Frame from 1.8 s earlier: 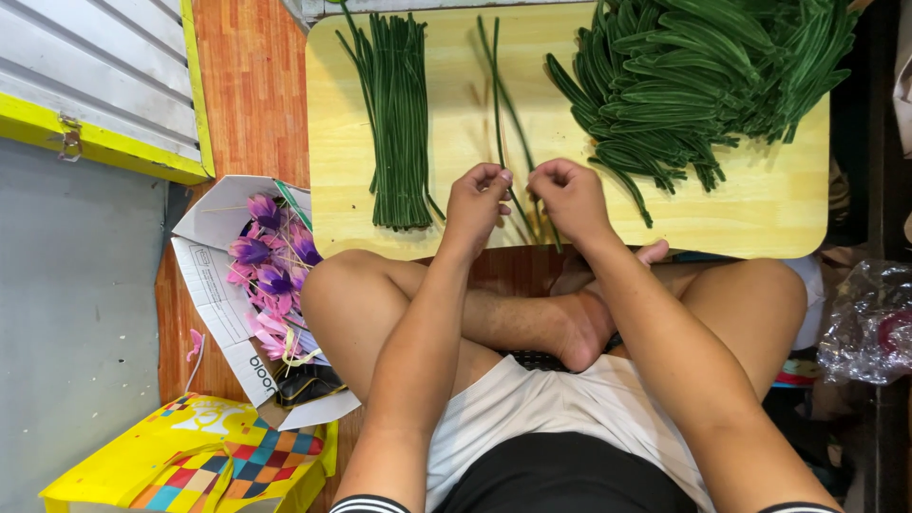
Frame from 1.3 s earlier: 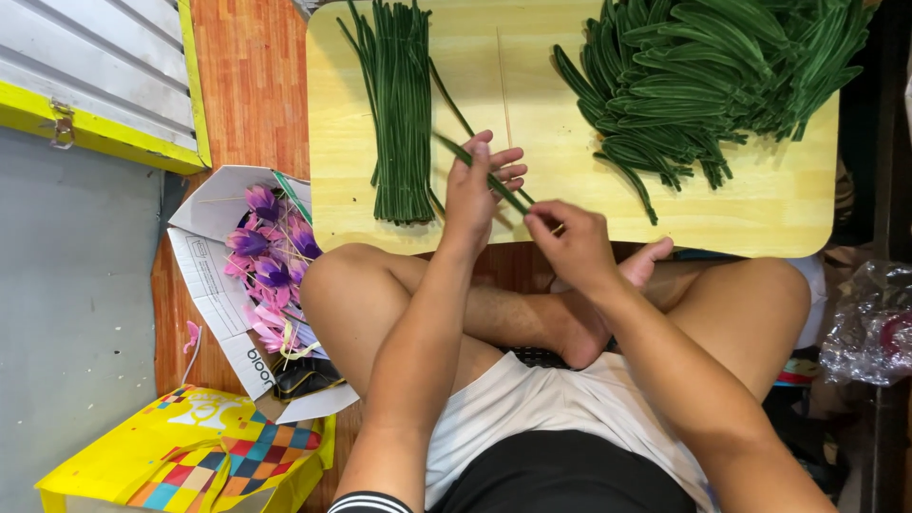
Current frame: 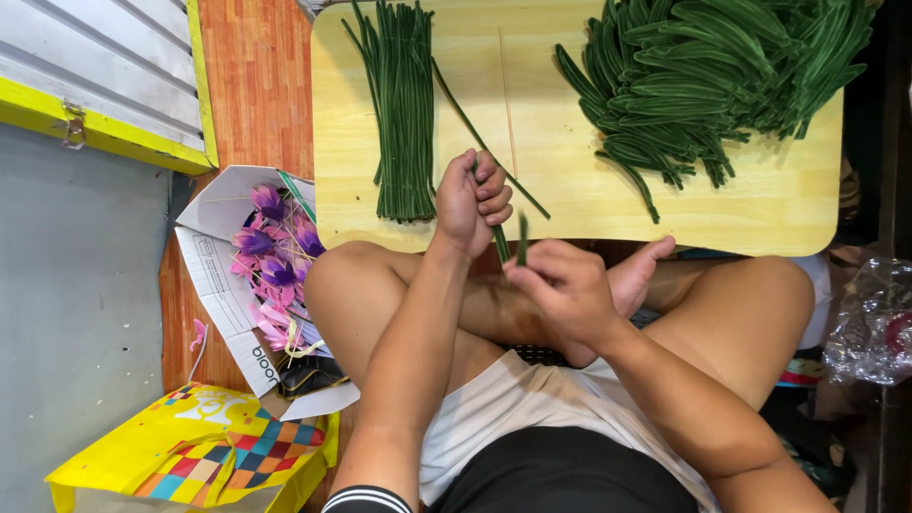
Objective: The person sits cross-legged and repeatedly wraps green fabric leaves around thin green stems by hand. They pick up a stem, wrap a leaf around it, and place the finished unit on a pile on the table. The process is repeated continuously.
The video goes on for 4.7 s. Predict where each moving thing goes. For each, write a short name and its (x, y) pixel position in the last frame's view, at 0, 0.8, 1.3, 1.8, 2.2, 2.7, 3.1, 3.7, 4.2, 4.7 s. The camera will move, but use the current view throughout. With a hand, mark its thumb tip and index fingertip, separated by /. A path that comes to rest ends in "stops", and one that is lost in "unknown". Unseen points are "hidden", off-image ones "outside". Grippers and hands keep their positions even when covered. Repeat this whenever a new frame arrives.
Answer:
pair of green pipe cleaners: (503, 249) (501, 222) (491, 223) (494, 231) (495, 232) (529, 158) (545, 160) (557, 167) (557, 172) (542, 197)
left hand: (471, 149)/(478, 176) (483, 151)/(495, 177) (447, 147)/(453, 174) (466, 154)/(469, 179) (455, 157)/(461, 183) (524, 185)/(523, 182) (541, 206)/(540, 194) (547, 212)/(545, 203) (545, 211)/(539, 188) (542, 202)/(547, 187)
right hand: (506, 270)/(507, 268) (500, 231)/(499, 235) (531, 240)/(524, 220) (497, 267)/(502, 240) (506, 259)/(502, 245) (537, 210)/(541, 203) (546, 214)/(550, 212) (550, 221)/(555, 211) stops

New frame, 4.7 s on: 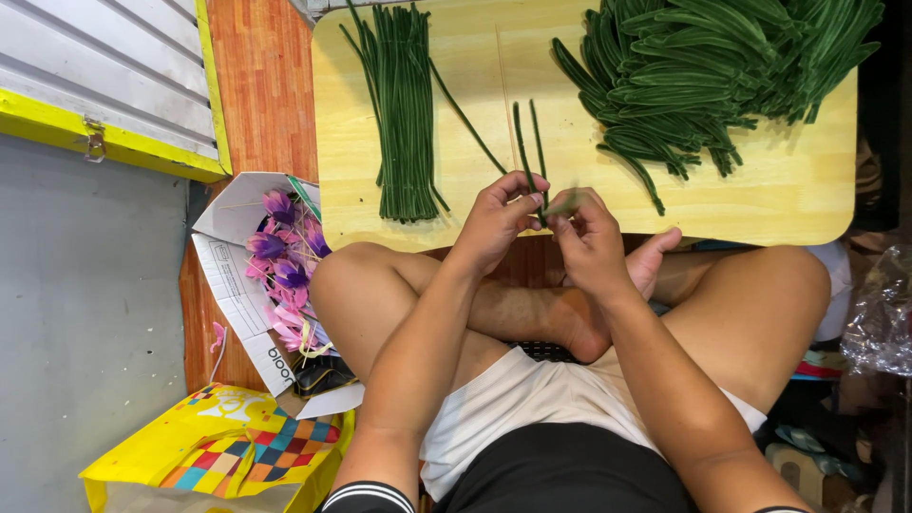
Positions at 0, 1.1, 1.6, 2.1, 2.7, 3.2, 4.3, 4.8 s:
pair of green pipe cleaners: (542, 192) (545, 199) (556, 209) (555, 214) (572, 244) (568, 221) (561, 196) (560, 205)
left hand: (542, 197)/(547, 182) (540, 191)/(539, 173) (555, 219)/(556, 218) (564, 219)/(557, 223) (560, 236)/(575, 236) (561, 229)/(562, 230) (534, 182)/(537, 177) (528, 188)/(536, 187)
right hand: (554, 211)/(551, 209) (558, 209)/(553, 204) (569, 222)/(564, 225) (567, 226)/(571, 224) (580, 244)/(580, 248) (569, 233)/(566, 236) (557, 189)/(552, 189) (545, 200)/(544, 197)

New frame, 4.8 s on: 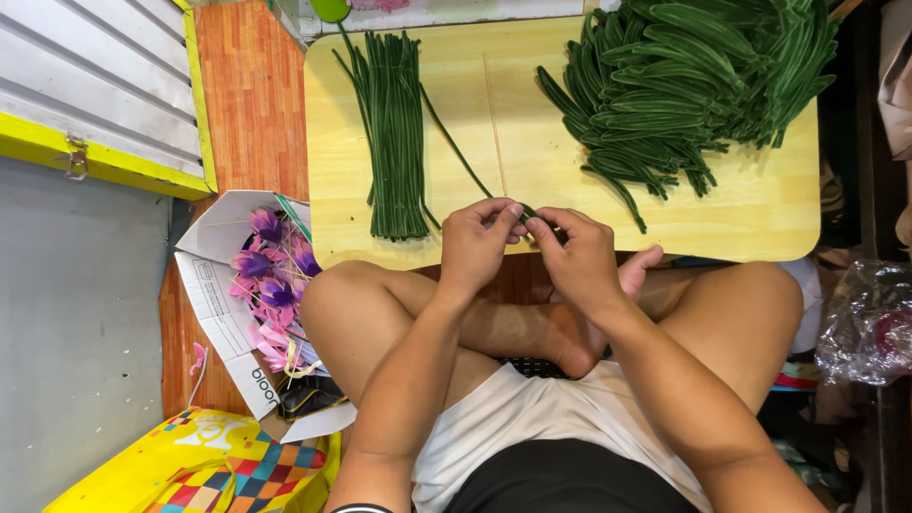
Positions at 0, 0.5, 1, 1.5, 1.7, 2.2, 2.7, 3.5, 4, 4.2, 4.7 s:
pair of green pipe cleaners: (547, 225) (568, 263) (551, 247) (536, 227) (524, 220) (530, 185) (516, 177) (509, 183) (517, 243) stops
left hand: (517, 208)/(525, 207) (530, 223)/(533, 213) (516, 211)/(519, 212) (498, 194)/(500, 188) (480, 188)/(481, 180) (515, 203)/(451, 148) (545, 253)/(560, 187) (542, 260)/(553, 180) (530, 241)/(534, 244) (533, 245)/(540, 249) (538, 256)/(547, 265)
right hand: (533, 220)/(532, 217) (543, 232)/(536, 233) (562, 251)/(555, 248) (557, 241)/(547, 244) (561, 246)/(556, 242) (572, 214)/(561, 227) (567, 202)/(577, 177) (570, 193)/(573, 188) (544, 239)/(541, 236) (544, 240)/(541, 234) (548, 248)/(545, 245)

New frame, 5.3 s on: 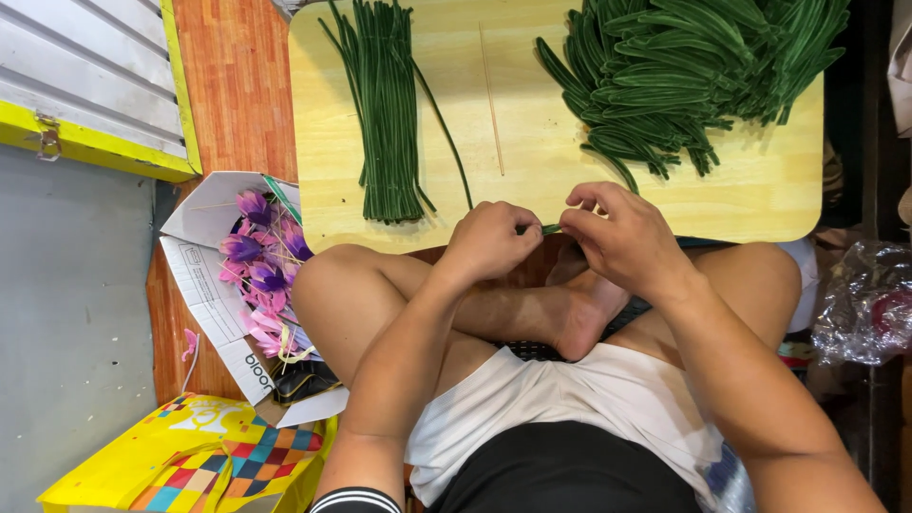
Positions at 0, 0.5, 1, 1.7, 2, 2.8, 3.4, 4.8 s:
pair of green pipe cleaners: (522, 231) (516, 218) (540, 248) (527, 240) (537, 253) (516, 237) (503, 158) hidden
left hand: (537, 232)/(541, 244) (535, 207)/(541, 206) (567, 237)/(563, 243) (548, 235)/(549, 241) (556, 244)/(555, 252) (509, 205)/(535, 207) (538, 201)/(543, 199) (466, 188)/(460, 211)
right hand: (567, 223)/(563, 217) (551, 216)/(550, 213) (570, 230)/(558, 237) (552, 233)/(548, 228) (564, 244)/(570, 221) (566, 224)/(558, 220) (529, 206)/(522, 222) (694, 107)/(709, 83)

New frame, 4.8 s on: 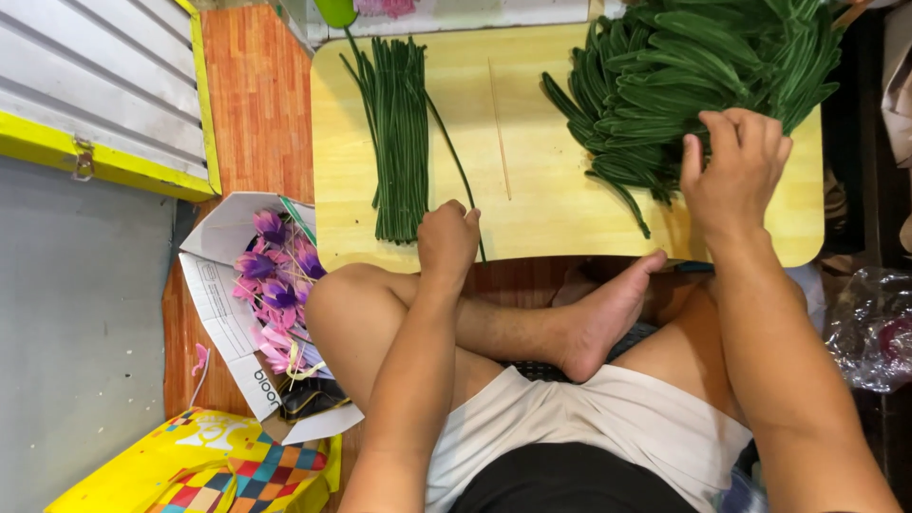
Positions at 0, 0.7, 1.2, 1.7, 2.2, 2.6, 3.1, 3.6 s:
single green pipe cleaner: (463, 175) (513, 184) (511, 188) (540, 159) (504, 187) (508, 227) (496, 247) (498, 249)
single green pipe cleaner: hidden hidden hidden (472, 140) (502, 198) (500, 230) (490, 250) (498, 251)
left hand: (474, 211)/(468, 233) (477, 197)/(479, 196) (414, 97)/(406, 110) (466, 116)/(473, 117) (480, 157)/(490, 150) (454, 166)/(465, 163) (413, 160)/(421, 149) (430, 167)/(439, 153)
right hand: (691, 138)/(705, 116) (503, 203)/(498, 202) (501, 208)/(498, 211) (530, 186)/(519, 189) (516, 204)/(507, 216) (513, 231)/(504, 242) (502, 255)/(493, 263) (511, 253)/(503, 251)

